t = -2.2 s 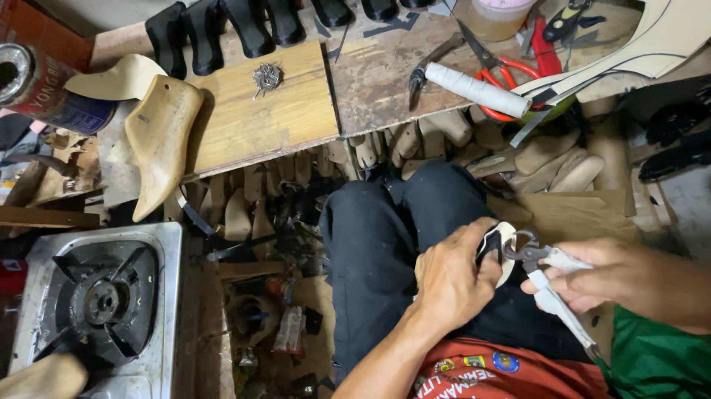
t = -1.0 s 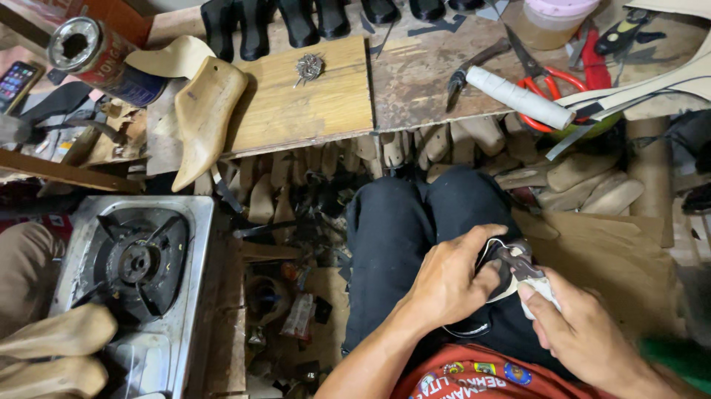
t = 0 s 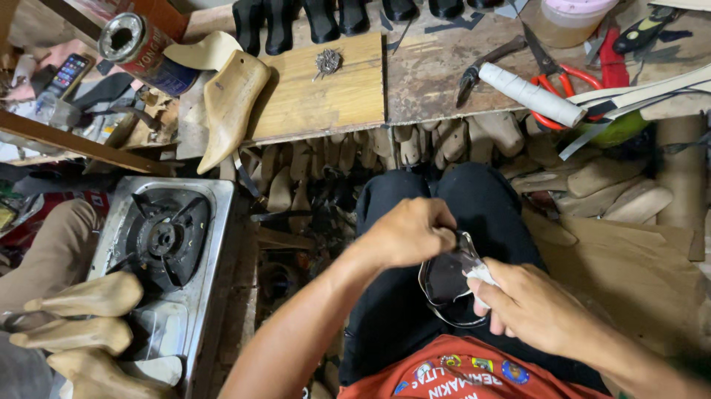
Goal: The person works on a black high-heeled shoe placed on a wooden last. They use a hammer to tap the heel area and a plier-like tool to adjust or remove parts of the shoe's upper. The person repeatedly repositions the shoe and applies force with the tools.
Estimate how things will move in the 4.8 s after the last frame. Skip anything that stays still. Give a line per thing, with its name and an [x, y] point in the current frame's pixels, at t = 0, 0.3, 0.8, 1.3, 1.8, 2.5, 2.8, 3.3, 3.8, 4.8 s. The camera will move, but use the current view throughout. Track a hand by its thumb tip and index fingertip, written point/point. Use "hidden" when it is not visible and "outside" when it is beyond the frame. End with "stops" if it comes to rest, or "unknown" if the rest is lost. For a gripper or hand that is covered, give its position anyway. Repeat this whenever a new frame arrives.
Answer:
black shoe on a wooden last: [447, 283] [456, 286] [448, 280] [446, 265] [451, 260] [455, 249] [442, 288] [453, 290] [456, 305] [465, 208]
metal pincers with white-wrapped handles: [478, 272] [492, 270] [471, 262] [506, 306] [514, 309] [528, 315] [536, 319] [536, 319] [536, 319] [561, 269]
left hand: [448, 238]/[449, 225] [448, 248]/[456, 222] [440, 255]/[445, 217] [436, 249]/[438, 213] [408, 203]/[418, 164] [406, 217]/[411, 202] [412, 267]/[422, 247] [415, 261]/[434, 252] [401, 283]/[480, 285] [459, 235]/[469, 204]
right hand: [476, 283]/[482, 296] [490, 280]/[478, 279] [470, 270]/[486, 272] [508, 320]/[516, 304] [516, 282]/[488, 272] [499, 304]/[516, 283] [522, 269]/[511, 250] [495, 272]/[491, 270] [493, 276]/[492, 277] [543, 298]/[528, 261]

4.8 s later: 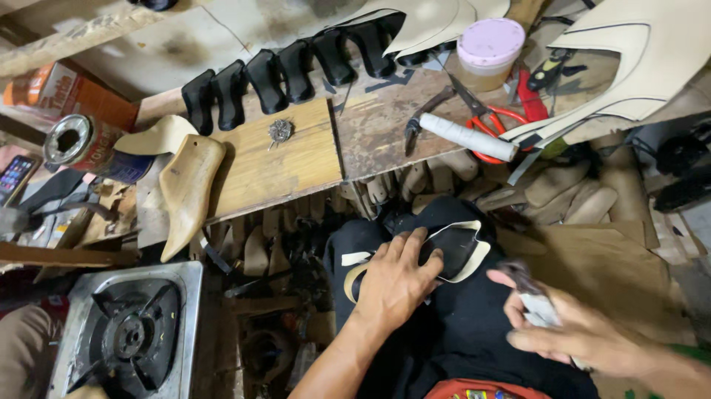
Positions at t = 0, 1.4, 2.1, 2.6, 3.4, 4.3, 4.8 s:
black shoe on a wooden last: [435, 257] [432, 261] [436, 258] [443, 254] [448, 264] [425, 280] [426, 271]
metal pincers with white-wrapped handles: [535, 304] [477, 260] [499, 257] [498, 252] [490, 296] [472, 328] [470, 315]
left hand: [435, 284]/[438, 253] [432, 277]/[442, 251] [436, 285]/[444, 265] [438, 281]/[446, 262] [436, 296]/[448, 257] [427, 316]/[434, 285] [421, 303]/[429, 268]
right hand: [528, 332]/[506, 294] [472, 266]/[472, 253] [484, 263]/[490, 272] [494, 263]/[502, 268] [475, 297]/[472, 306] [475, 338]/[474, 328] [471, 319]/[469, 305]

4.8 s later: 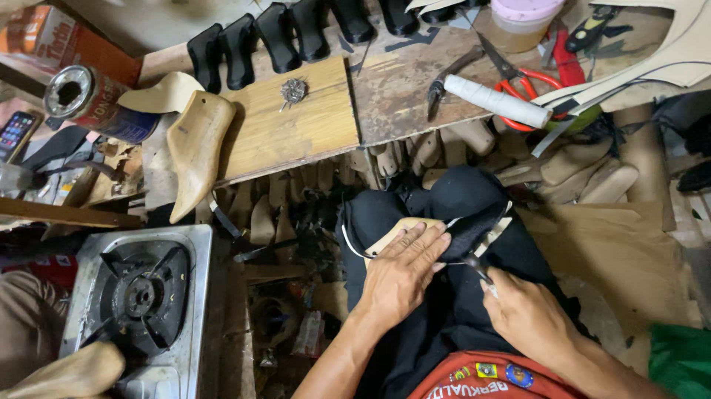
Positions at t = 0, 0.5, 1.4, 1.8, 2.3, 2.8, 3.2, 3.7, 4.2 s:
black shoe on a wooden last: [442, 238] [446, 238] [448, 232] [456, 232] [461, 227] [468, 186] [441, 213] [444, 223] [442, 224]
metal pincers with white-wrapped handles: [487, 284] [475, 288] [488, 273] [485, 260] [512, 250] [528, 244] [462, 272] [452, 284] [453, 286]
left hand: [435, 270]/[446, 235] [452, 259]/[451, 221] [466, 249]/[457, 212] [453, 242]/[452, 201] [451, 236]/[451, 195] [462, 174]/[448, 147] [390, 243]/[383, 217] [415, 275]/[412, 246] [408, 278]/[409, 244]
right hand: [484, 289]/[482, 275] [479, 295]/[459, 292] [490, 281]/[493, 275] [485, 265]/[479, 252] [500, 242]/[490, 256] [520, 248]/[506, 255] [455, 278]/[447, 275] [459, 297]/[443, 274] [452, 295]/[451, 277]

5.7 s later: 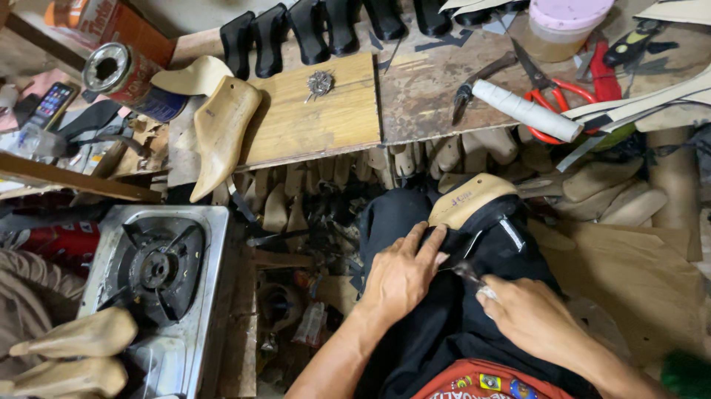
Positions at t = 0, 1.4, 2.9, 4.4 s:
black shoe on a wooden last: [461, 222] [450, 217] [482, 238] [388, 240]
metal pincers with white-wrapped handles: [482, 288] [477, 253] [583, 261] hidden
left hand: [444, 258]/[441, 226] [418, 257]/[426, 219] [398, 243]/[383, 192] [344, 214]/[354, 198]
right hand: [479, 298]/[483, 293] [471, 266]/[477, 261] [541, 270]/[548, 240] [522, 346]/[525, 324]

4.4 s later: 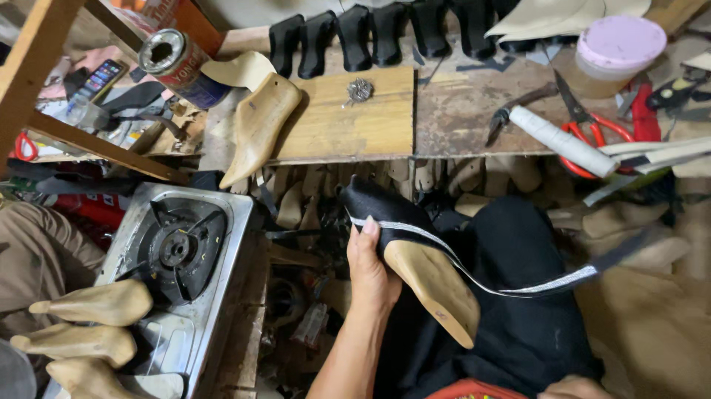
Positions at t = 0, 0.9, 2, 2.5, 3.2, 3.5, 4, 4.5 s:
black shoe on a wooden last: [411, 253] [418, 258] [500, 294] [446, 288] [443, 274] [447, 273] [461, 276] [509, 284]
metal pincers with white-wrapped handles: hidden [490, 379] [542, 321] [527, 267] [372, 68] [390, 62] [511, 265] [532, 270]
left hand: [371, 222]/[381, 207] [377, 224]/[387, 215] [507, 309]/[488, 252] [455, 278]/[446, 244] [450, 277]/[444, 241] [452, 275]/[446, 239] [473, 270]/[457, 225] [520, 295]/[500, 238]
right hand: [533, 378]/[540, 357] [488, 368]/[492, 323] [545, 344]/[525, 337] [519, 278]/[505, 260] [369, 64]/[374, 65] [396, 59]/[395, 52] [516, 275]/[507, 268] [569, 288]/[527, 257]

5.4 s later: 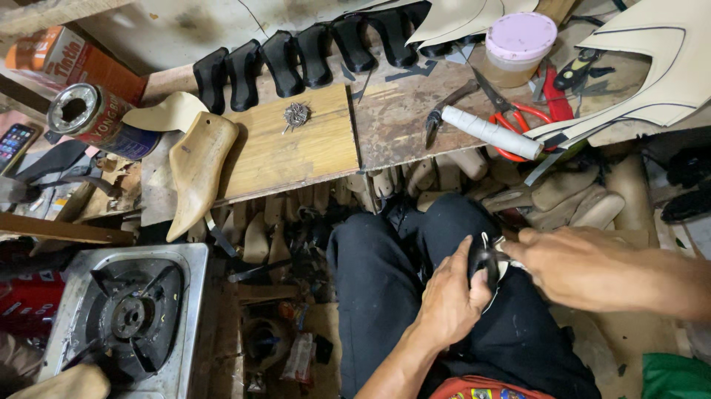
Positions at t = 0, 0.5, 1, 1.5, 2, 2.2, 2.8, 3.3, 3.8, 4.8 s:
black shoe on a wooden last: [481, 277] [479, 281] [473, 294] [478, 291] [488, 289] [491, 289] [501, 287] [502, 286] [490, 289] [494, 291]
metal pincers with white-wrapped handles: [507, 259] [518, 275] [503, 269] [512, 273] [507, 239] [510, 230] [538, 293] [527, 261] [524, 278] [522, 278]
left hand: [481, 277]/[463, 240] [476, 266]/[463, 234] [467, 257]/[467, 234] [465, 259]/[464, 237] [478, 262]/[477, 238] [481, 266]/[479, 241] [499, 273]/[491, 242] [500, 275]/[489, 241] [488, 267]/[483, 241] [488, 262]/[487, 240]
right hand: [538, 271]/[511, 254] [522, 292]/[499, 254] [515, 286]/[497, 242] [511, 282]/[499, 245] [495, 249]/[491, 221] [498, 242]/[502, 229] [548, 306]/[524, 283] [554, 265]/[533, 266] [531, 297]/[514, 257] [535, 297]/[522, 263]

